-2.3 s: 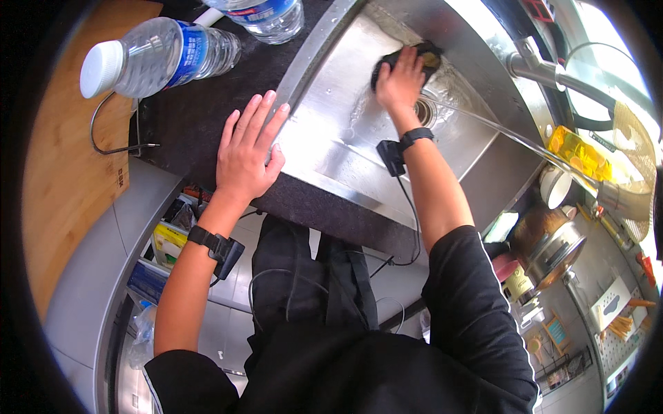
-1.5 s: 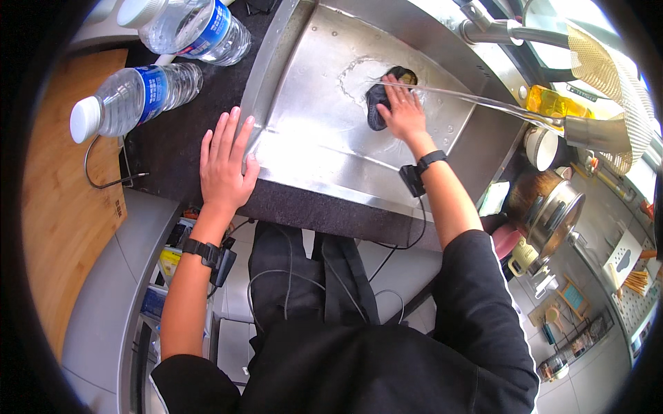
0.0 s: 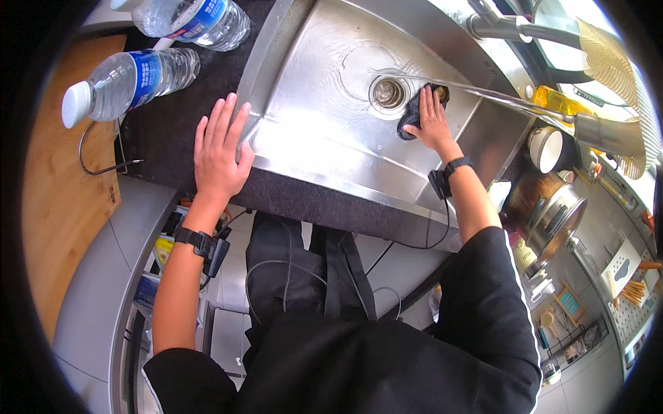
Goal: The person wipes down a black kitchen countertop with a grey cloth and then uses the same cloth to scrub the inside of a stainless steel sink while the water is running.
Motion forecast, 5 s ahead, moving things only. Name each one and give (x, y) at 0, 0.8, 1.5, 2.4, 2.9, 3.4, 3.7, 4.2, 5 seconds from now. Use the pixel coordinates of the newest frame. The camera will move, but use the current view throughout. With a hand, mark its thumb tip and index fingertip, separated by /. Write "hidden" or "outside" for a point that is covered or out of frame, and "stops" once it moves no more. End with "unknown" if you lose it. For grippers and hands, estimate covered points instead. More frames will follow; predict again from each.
dark grey cloth: (421, 110) (460, 119) (436, 118) (424, 106) (435, 111) (442, 146) (421, 151) (402, 122) (415, 96)
right hand: (405, 126)/(426, 91) (458, 127)/(471, 100) (435, 116)/(439, 118) (445, 127)/(447, 124) (455, 130)/(453, 126) (439, 151)/(451, 142) (415, 158)/(429, 145) (400, 121)/(412, 119) (424, 109)/(426, 100)

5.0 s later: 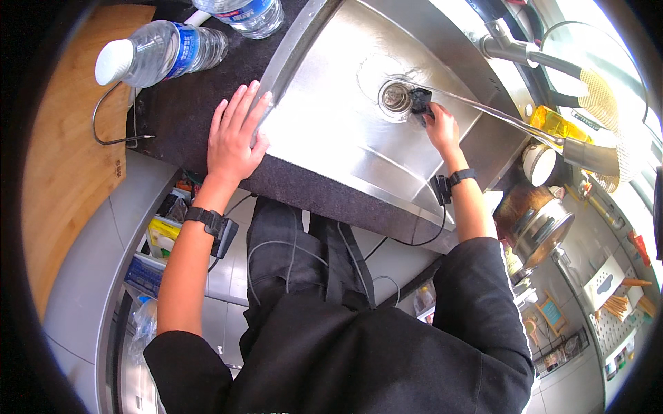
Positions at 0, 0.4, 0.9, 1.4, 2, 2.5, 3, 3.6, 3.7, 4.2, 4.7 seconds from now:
dark grey cloth: (420, 101) (453, 138) (384, 140) (321, 97) (317, 110) (365, 76) (324, 58) (369, 74) (355, 73) (368, 72) (432, 87)
right hand: (427, 114)/(430, 106) (450, 140)/(462, 133) (383, 149)/(383, 139) (319, 104)/(324, 95) (334, 120)/(315, 110) (353, 88)/(365, 66) (329, 70)/(320, 51) (359, 81)/(379, 74) (346, 84)/(368, 71) (372, 77)/(372, 71) (433, 102)/(423, 93)

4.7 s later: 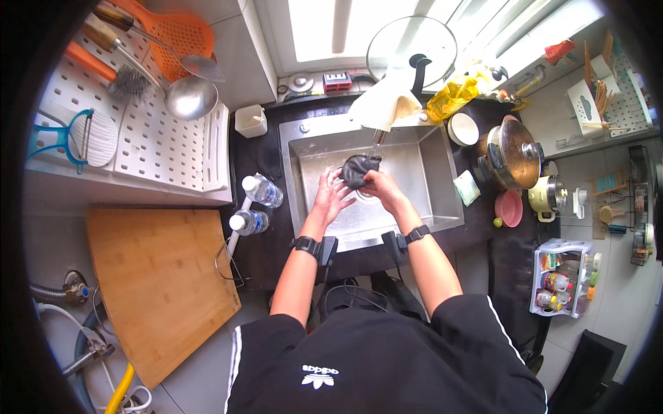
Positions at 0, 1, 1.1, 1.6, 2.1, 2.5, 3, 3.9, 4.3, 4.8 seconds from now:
dark grey cloth: (358, 170) (363, 175) (364, 172) (372, 177) (359, 181) (360, 190) (315, 210) (305, 235) (309, 230) (334, 215)
left hand: (335, 173)/(345, 175) (352, 159)/(359, 164) (350, 155)/(365, 159) (371, 160)/(379, 168) (353, 168)/(365, 167) (361, 170)/(369, 175) (323, 198)/(320, 197) (311, 222)/(307, 219) (315, 217)/(311, 214) (336, 200)/(332, 200)
right hand: (365, 175)/(359, 176) (365, 170)/(377, 167) (362, 162)/(372, 156) (363, 180)/(372, 170) (360, 177)/(358, 162) (359, 188)/(367, 173) (395, 186)/(393, 183) (341, 118)/(332, 122) (341, 115)/(331, 117) (363, 167)/(360, 172)

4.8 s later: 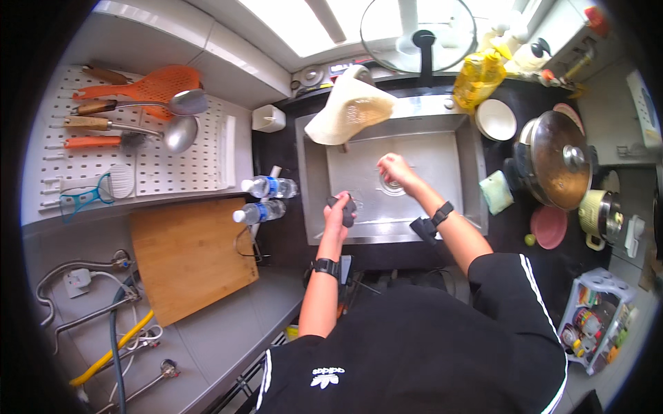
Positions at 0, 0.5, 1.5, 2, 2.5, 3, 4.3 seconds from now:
dark grey cloth: (345, 209) (356, 193) (387, 173) (386, 173) (385, 172) (347, 185) (368, 199)
left hand: (346, 195)/(346, 194) (353, 179)/(356, 187) (376, 165)/(395, 165) (389, 162)/(412, 165) (382, 165)/(405, 167) (346, 174)/(351, 170) (371, 205)/(355, 199)
right hand: (378, 161)/(376, 166) (407, 187)/(406, 190) (382, 177)/(389, 169) (390, 166)/(392, 174) (381, 167)/(386, 170) (400, 153)/(398, 155) (376, 197)/(383, 184)

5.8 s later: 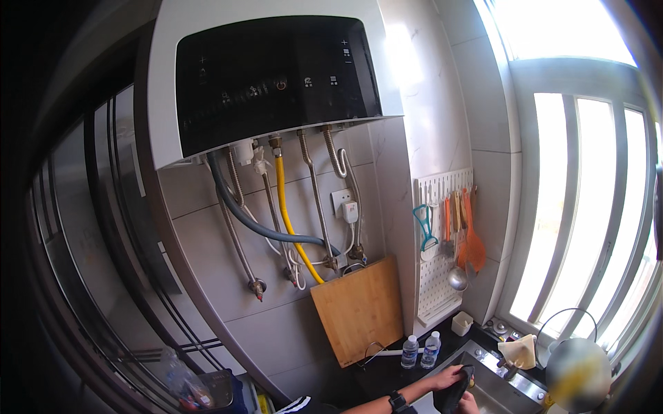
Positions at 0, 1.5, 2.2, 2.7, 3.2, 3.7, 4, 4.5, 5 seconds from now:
dark grey cloth: (454, 391) outside hidden hidden hidden hidden hidden hidden hidden
left hand: (466, 374)/(472, 374) outside unknown
right hand: (456, 394)/(451, 394) outside unknown

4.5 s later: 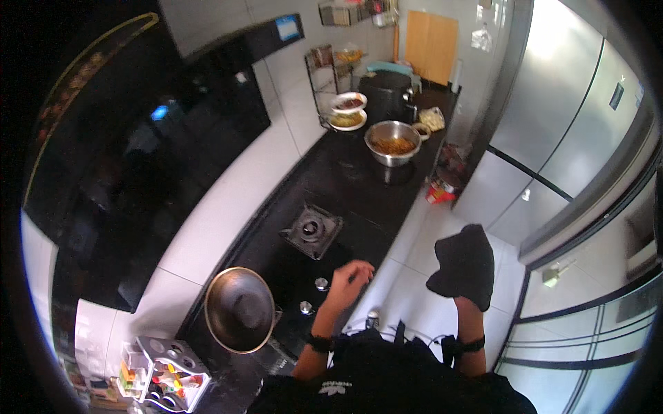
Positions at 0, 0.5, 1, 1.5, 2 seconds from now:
dark grey cloth: (463, 266) (485, 225) (489, 152) (480, 122) (463, 94)
left hand: (359, 270)/(364, 270) (384, 223)/(388, 225) (407, 161)/(409, 162) (363, 2)/(354, 1) (331, 14)/(313, 7)
right hand: (457, 258)/(468, 239) (483, 212)/(490, 196) (482, 148)/(482, 135) (471, 119)/(470, 109) (457, 99)/(454, 91)

